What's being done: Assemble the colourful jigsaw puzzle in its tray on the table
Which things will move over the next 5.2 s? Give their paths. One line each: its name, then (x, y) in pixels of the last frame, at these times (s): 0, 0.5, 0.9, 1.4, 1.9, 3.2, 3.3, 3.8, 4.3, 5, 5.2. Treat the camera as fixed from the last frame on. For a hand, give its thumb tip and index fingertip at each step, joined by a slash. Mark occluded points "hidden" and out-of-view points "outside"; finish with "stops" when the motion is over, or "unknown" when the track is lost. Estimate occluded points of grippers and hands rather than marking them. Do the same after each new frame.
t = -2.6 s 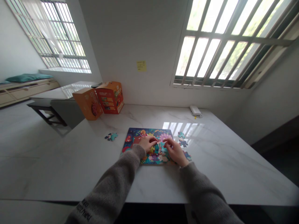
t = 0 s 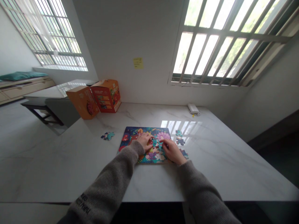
teal patterned jigsaw piece: (155, 142) (155, 143) (152, 134) (153, 136) (154, 140) (155, 142) (155, 142) (153, 139) hidden hidden hidden
teal green jigsaw piece: (161, 146) (161, 147) (161, 146) (161, 146) (161, 146) (160, 146) (160, 146) (161, 147) (160, 146) (157, 147) (154, 147)
left hand: (152, 146)/(153, 138) (152, 146)/(151, 140) (152, 135)/(151, 129) (152, 136)/(148, 132) (153, 139)/(152, 137) (152, 145)/(154, 139) (152, 145)/(153, 139) (148, 143)/(148, 140) (156, 145)/(157, 140) (158, 144)/(156, 140) (156, 142)/(156, 141)
right hand: (164, 145)/(159, 144) (164, 144)/(159, 144) (163, 145)/(159, 144) (164, 145)/(159, 144) (163, 145)/(159, 144) (163, 145)/(159, 144) (163, 145)/(159, 144) (163, 145)/(159, 144) (161, 142)/(159, 139) (189, 150)/(186, 147) (187, 152)/(184, 148)

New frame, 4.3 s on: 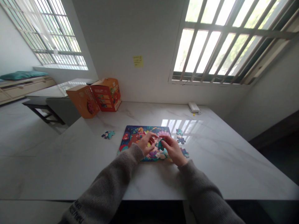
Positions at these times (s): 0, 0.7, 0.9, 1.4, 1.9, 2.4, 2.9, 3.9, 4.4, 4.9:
teal green jigsaw piece: (161, 145) (158, 146) (154, 146) (145, 137) (116, 135) (111, 136) (110, 136) (108, 138) stops
dark navy jigsaw piece: (181, 141) (181, 141) (181, 141) (181, 141) (180, 138) (162, 140) (154, 136) (143, 134) (140, 135) (140, 135)
left hand: (156, 144)/(157, 139) (158, 143)/(157, 139) (156, 141)/(156, 140) (148, 132)/(147, 131) (117, 130)/(118, 130) (110, 131)/(111, 132) (116, 130)/(118, 129) (131, 136)/(135, 133) (136, 140)/(140, 135) (138, 142)/(141, 137)
right hand: (161, 141)/(160, 138) (189, 149)/(186, 146) (187, 151)/(185, 147) (181, 143)/(182, 139) (181, 140)/(181, 136) (164, 138)/(164, 136) (157, 137)/(157, 132) (146, 136)/(143, 132) (144, 137)/(140, 135) (145, 135)/(140, 134)

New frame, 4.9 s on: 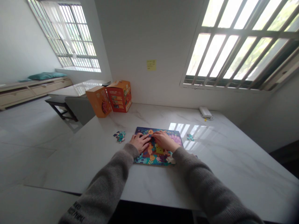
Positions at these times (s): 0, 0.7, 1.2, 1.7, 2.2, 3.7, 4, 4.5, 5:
teal and yellow jigsaw piece: (191, 137) (191, 136) (189, 135) (160, 143) (154, 142) (159, 138) (159, 138) (158, 138) (154, 138)
left hand: (148, 144)/(152, 139) (148, 143)/(151, 138) (147, 143)/(150, 138) (156, 141)/(155, 139) (153, 137)/(150, 140) (156, 141)/(155, 137) (154, 139)/(154, 137) stops
right hand: (156, 138)/(150, 136) (190, 137)/(192, 134) (189, 134)/(190, 129) (160, 140)/(164, 142) (167, 138)/(166, 137) (162, 140)/(166, 141) (163, 140)/(165, 143) (163, 141)/(164, 142) (179, 134)/(179, 132)

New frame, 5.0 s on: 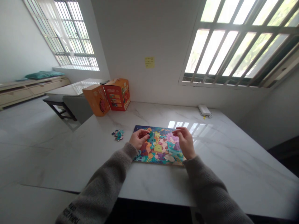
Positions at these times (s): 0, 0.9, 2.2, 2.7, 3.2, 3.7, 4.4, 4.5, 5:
teal and yellow jigsaw piece: (151, 136) (162, 143) (163, 140) (164, 140) (164, 141) stops
left hand: (151, 136)/(149, 133) (160, 145)/(158, 143) (161, 139)/(160, 138) (162, 139)/(161, 139) (164, 144)/(163, 140) (163, 145)/(164, 139) (164, 145)/(164, 142) stops
right hand: (177, 131)/(177, 130) (173, 140)/(168, 139) (171, 141)/(168, 140) (171, 141)/(168, 140) (170, 143)/(166, 141) stops

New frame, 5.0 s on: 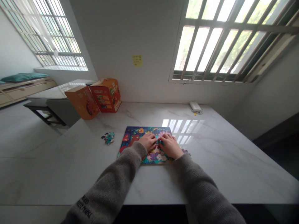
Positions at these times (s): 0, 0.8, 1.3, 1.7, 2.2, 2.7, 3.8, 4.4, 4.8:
blue and purple jigsaw piece: (185, 152) (185, 154) (175, 141) (155, 133) (151, 140) (153, 142) (151, 134) (149, 139) (149, 142)
left hand: (156, 144)/(157, 142) (156, 144)/(157, 142) (156, 139)/(159, 135) (151, 131)/(152, 129) (151, 135)/(149, 136) (152, 143)/(148, 140) (151, 142)/(149, 130) (147, 137)/(147, 132) (150, 137)/(145, 136)
right hand: (160, 144)/(159, 141) (189, 157)/(186, 150) (177, 141)/(178, 139) (158, 130)/(160, 131) (156, 137)/(157, 139) (154, 138)/(154, 137) (155, 138)/(157, 137) (159, 136)/(158, 134) (151, 144)/(152, 142)

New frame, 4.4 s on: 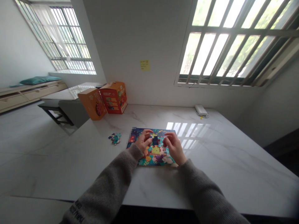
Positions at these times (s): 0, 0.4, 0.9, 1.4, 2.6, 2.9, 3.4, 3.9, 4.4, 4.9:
blue and purple jigsaw piece: (156, 141) (155, 144) (159, 140) (158, 141) (158, 144) (151, 140) (138, 134) (154, 145) (164, 139) (169, 138)
left hand: (154, 139)/(153, 134) (156, 139)/(152, 137) (157, 144)/(155, 135) (155, 145)/(158, 135) (156, 150)/(157, 141) (151, 143)/(152, 135) (140, 136)/(140, 129) (152, 147)/(154, 139) (142, 136)/(145, 133) (143, 140)/(146, 140)
right hand: (165, 138)/(164, 136) (157, 145)/(158, 144) (161, 140)/(164, 141) (163, 139)/(164, 139) (165, 141)/(162, 140) (166, 141)/(163, 139) (168, 140)/(164, 139) (160, 142)/(157, 138) (166, 137)/(164, 136) (172, 136)/(169, 134)

